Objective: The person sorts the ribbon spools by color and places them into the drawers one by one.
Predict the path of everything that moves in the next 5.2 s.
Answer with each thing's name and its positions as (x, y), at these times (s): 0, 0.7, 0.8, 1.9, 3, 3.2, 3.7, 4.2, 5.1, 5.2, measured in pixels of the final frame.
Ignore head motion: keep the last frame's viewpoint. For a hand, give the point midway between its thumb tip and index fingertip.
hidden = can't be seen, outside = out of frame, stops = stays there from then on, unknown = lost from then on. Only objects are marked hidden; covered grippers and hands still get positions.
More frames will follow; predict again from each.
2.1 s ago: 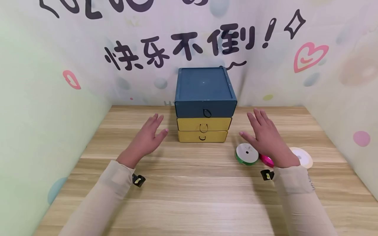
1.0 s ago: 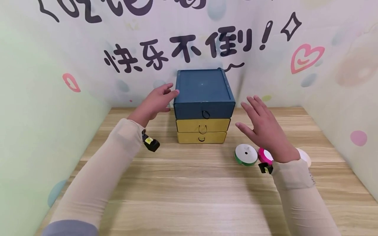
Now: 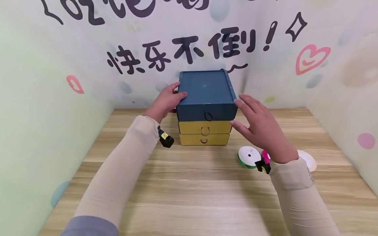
right hand: (232, 113) (228, 117) (226, 118) (216, 116) (204, 117) (202, 118) (201, 119) (200, 121) (200, 126) (201, 126)

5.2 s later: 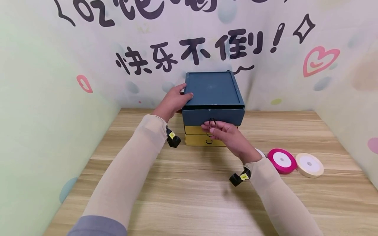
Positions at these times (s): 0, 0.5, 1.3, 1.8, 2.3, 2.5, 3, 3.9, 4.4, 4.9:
blue plastic drawer: (213, 117) (213, 118) (214, 120) (215, 123) (216, 127) (216, 128) (217, 131) (218, 134) stops
right hand: (206, 127) (206, 129) (207, 133) (208, 137) (209, 143) (209, 146) (210, 152) (211, 160) (210, 164) (209, 166)

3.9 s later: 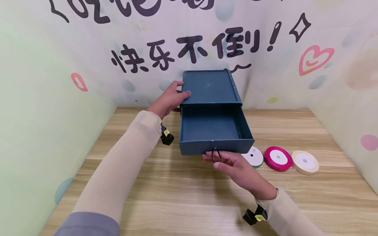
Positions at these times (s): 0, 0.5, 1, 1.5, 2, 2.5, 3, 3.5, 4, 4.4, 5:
right hand: (209, 159) (208, 163) (207, 165) (207, 166) (210, 169) (222, 176) (239, 178) (258, 168) (267, 160) (273, 154) (282, 148)

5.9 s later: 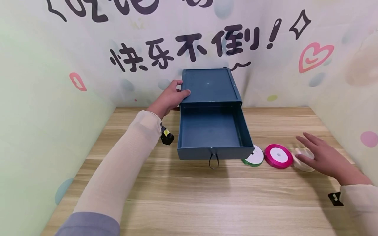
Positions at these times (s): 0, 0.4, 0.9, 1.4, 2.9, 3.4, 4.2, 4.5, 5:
cream ribbon spool: (304, 160) (304, 160) (304, 160) (305, 158) (306, 155) (303, 150) (292, 145) (288, 141) (284, 137)
right hand: (295, 148) (296, 151) (295, 154) (299, 155) (302, 155) (299, 152) (290, 145) (286, 143) (282, 138)

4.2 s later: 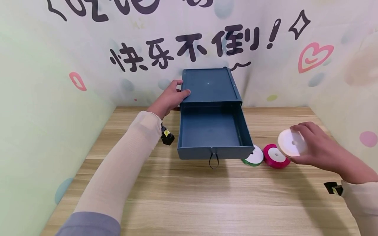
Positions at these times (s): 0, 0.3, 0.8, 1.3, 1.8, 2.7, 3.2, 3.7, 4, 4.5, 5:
cream ribbon spool: (292, 144) (289, 140) (284, 135) (278, 122) (261, 110) (227, 108) (218, 112) (212, 118) (211, 120) (211, 123) (210, 124)
right hand: (290, 145) (286, 142) (282, 138) (275, 125) (259, 114) (225, 111) (215, 113) (210, 119) (209, 122) (208, 124) (208, 126)

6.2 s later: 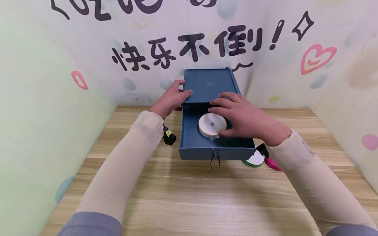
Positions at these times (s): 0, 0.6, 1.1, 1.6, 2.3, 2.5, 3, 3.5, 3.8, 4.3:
blue plastic drawer: (216, 135) (216, 135) (216, 135) (215, 132) (213, 122) (212, 118) (212, 111) stops
right hand: (213, 123) (213, 133) (212, 133) (212, 126) (214, 109) (215, 104) (215, 96) (215, 97) (220, 101) (217, 129)

